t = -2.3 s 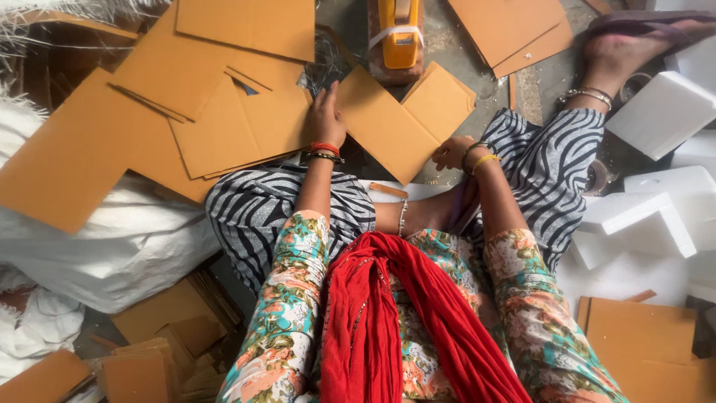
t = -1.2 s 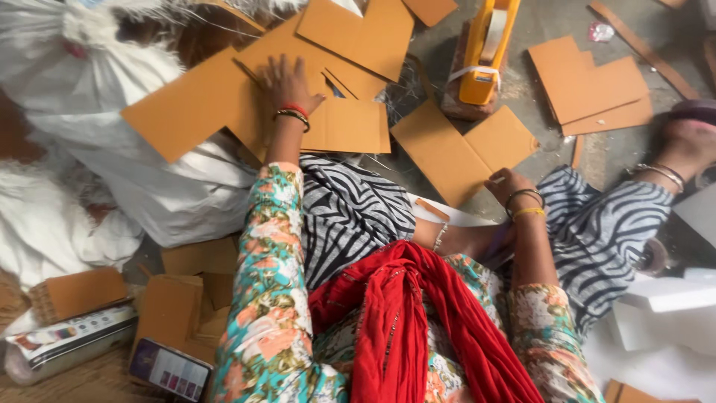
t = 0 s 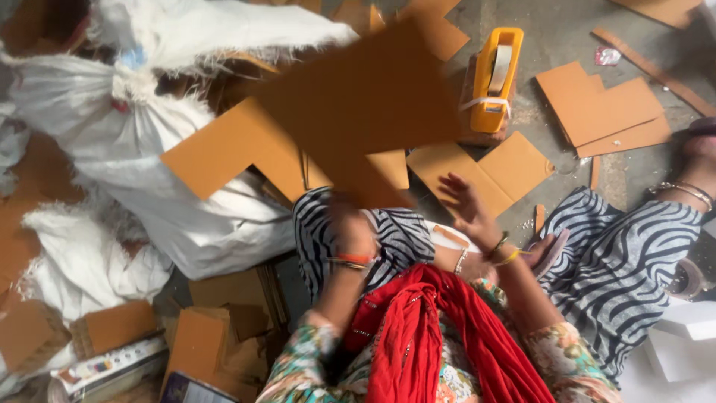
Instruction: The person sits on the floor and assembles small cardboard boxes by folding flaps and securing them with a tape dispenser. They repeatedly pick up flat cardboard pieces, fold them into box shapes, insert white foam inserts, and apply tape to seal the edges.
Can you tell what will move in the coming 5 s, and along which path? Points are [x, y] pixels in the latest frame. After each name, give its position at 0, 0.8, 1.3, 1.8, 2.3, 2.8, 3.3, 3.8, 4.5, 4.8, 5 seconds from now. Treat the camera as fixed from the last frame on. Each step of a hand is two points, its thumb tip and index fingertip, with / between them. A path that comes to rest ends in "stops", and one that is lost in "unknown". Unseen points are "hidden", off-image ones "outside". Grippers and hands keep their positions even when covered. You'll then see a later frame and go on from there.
bunch of L-shaped cardboard sheets: [358, 106] [596, 114] [463, 203] [491, 158] [495, 171] [502, 166] [560, 146] [543, 214] [584, 175] [513, 188] [521, 181]
second bunch of L-shaped cardboard sheets: [375, 170] [333, 107] [409, 168] hidden hidden hidden hidden hidden hidden hidden hidden
L-shaped cardboard sheet: [235, 146] [235, 146] [235, 146] [235, 146] [235, 146] [235, 146] [238, 139] [510, 180] [573, 133] hidden hidden
left hand: [345, 199]/[344, 185] [313, 92]/[298, 91] [386, 171]/[385, 169] [459, 174]/[458, 158] [464, 185]/[455, 161] [479, 223]/[471, 193] [274, 149]/[264, 156] [433, 190]/[443, 174] [458, 183]/[468, 155] [448, 187]/[454, 153] [459, 190]/[449, 133]
right hand: [450, 223]/[449, 188] [625, 194]/[626, 180] [545, 205]/[551, 192] [550, 194]/[578, 170] [540, 182]/[555, 153] [553, 179]/[544, 168] [606, 185]/[585, 165] [590, 208]/[586, 193] [605, 190]/[637, 172] [547, 205]/[557, 190] [532, 206]/[553, 175]

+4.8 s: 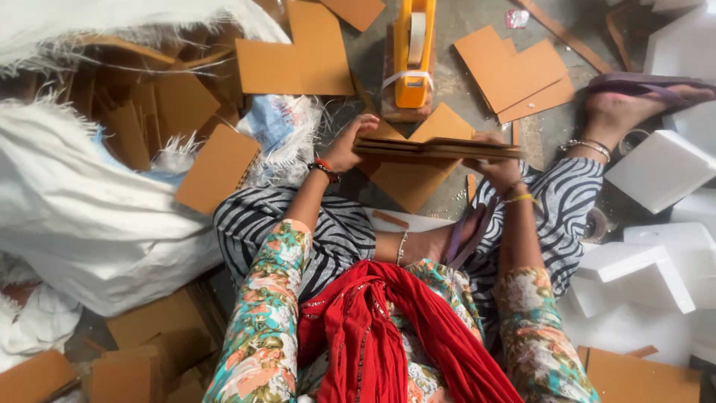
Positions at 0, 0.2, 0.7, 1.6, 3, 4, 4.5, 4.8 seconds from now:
bunch of L-shaped cardboard sheets: [436, 148] [442, 140] [513, 120] [487, 151] [398, 158] stops
L-shaped cardboard sheet: [302, 62] [302, 62] [302, 42] [421, 126] hidden hidden hidden hidden
left hand: [375, 155]/[376, 119] [386, 157]/[368, 98] [264, 59]/[223, 50] [357, 123]/[352, 94] [368, 129]/[359, 113] [239, 119]/[183, 68] [233, 78]/[222, 61] [221, 91]/[203, 61]
right hand: [468, 161]/[475, 145] [455, 164]/[470, 131] [509, 148]/[526, 135] [484, 166]/[500, 148] [447, 180]/[450, 191] [470, 186]/[482, 198] [470, 183]/[477, 189] [467, 183]/[476, 188]

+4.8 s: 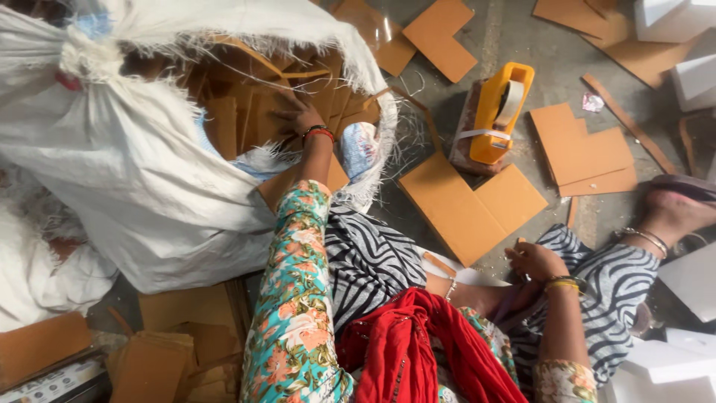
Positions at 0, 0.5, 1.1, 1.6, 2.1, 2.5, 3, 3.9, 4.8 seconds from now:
bunch of tan cardboard blanks: hidden hidden [267, 120] [265, 92] [268, 88] [440, 171] [430, 178] [450, 215] [484, 268]
large brown cardboard sheets: hidden hidden hidden hidden [437, 103] [521, 220] [519, 225] [515, 283] [671, 337]
left hand: [299, 117]/[293, 89] [323, 142]/[300, 109] [292, 124]/[277, 98] [278, 124]/[266, 97] [334, 160]/[319, 140] [440, 207]/[434, 201] [423, 199]/[421, 199] [443, 212]/[440, 213] [438, 214]/[442, 230]
right hand: [507, 252]/[513, 260] [506, 250]/[514, 258] [506, 250]/[512, 254] [510, 246]/[512, 248] [528, 233]/[519, 229] [545, 250]/[551, 245] [578, 254]/[594, 248] [562, 299]/[554, 279] [616, 297]/[640, 291]

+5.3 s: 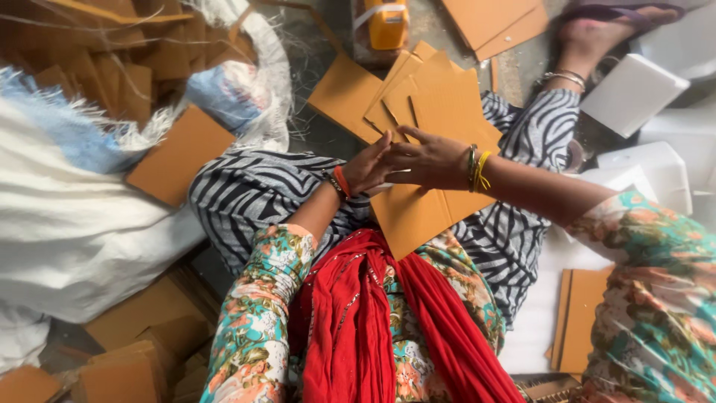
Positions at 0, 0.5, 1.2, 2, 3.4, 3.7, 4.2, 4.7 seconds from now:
bunch of tan cardboard blanks: [431, 140] [536, 39] [411, 101] [388, 113] [392, 95] stops
left hand: [383, 134]/[411, 151] [345, 78]/[371, 64] [366, 117]/[358, 100] [351, 121]/[349, 114] [312, 72]/[296, 56] [235, 146]/[228, 136] [193, 273]/[197, 260] [201, 266]/[213, 250]
right hand: [424, 198]/[386, 176] [534, 39]/[545, 15] [461, 132]/[505, 67] [482, 138]/[468, 116] [449, 72]/[489, 41] [440, 72]/[466, 46] [443, 64]/[449, 70] [433, 61]/[437, 54]

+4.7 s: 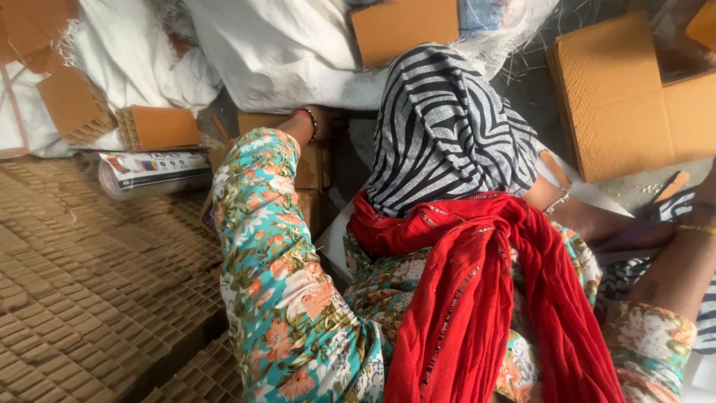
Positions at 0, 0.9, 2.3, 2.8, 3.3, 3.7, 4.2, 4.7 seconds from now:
stack of small L-shaped cardboard pieces: hidden [319, 166] outside outside stops
white foam corner insert: outside outside outside outside outside [675, 199] [630, 166] [637, 188]
left hand: [326, 141]/[341, 137] [306, 131]/[339, 135] [626, 213]/[635, 195] [611, 209]/[615, 206] [655, 204]/[657, 200] [576, 123]/[605, 67] [637, 128]/[637, 80] [616, 173]/[667, 130]
right hand: [699, 134]/[704, 131] [685, 193]/outside outside outside outside outside [659, 179]/[707, 157] outside

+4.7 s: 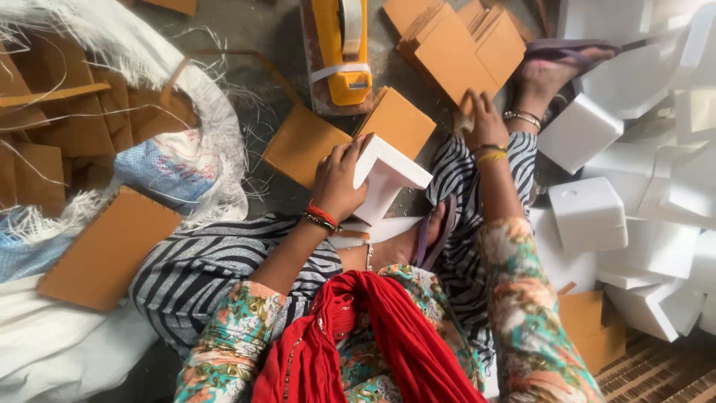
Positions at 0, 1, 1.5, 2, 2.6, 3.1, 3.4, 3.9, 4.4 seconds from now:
white foam corner insert: [386, 177] [378, 184] [376, 168] [390, 169] [385, 182] [355, 153] [353, 137] [357, 135] [358, 145]
small folding cardboard piece: [468, 54] [445, 147] [387, 195] [385, 189] [375, 202] [359, 183] [358, 170] [360, 170] [360, 178]
left hand: [366, 179]/[361, 133] [358, 180]/[363, 134] [371, 167]/[363, 130] [390, 182]/[372, 135] [353, 190]/[366, 143] [367, 156]/[345, 108] [360, 137]/[350, 115] [360, 146]/[355, 117] [334, 154]/[357, 124]
right hand: [465, 122]/[477, 91] [443, 202]/[441, 176] [383, 233]/[364, 208] [378, 237]/[362, 189] [489, 132]/[467, 130] [375, 122]/[373, 126] [368, 44]/[371, 54] [371, 140]/[388, 148] [360, 80]/[361, 88]

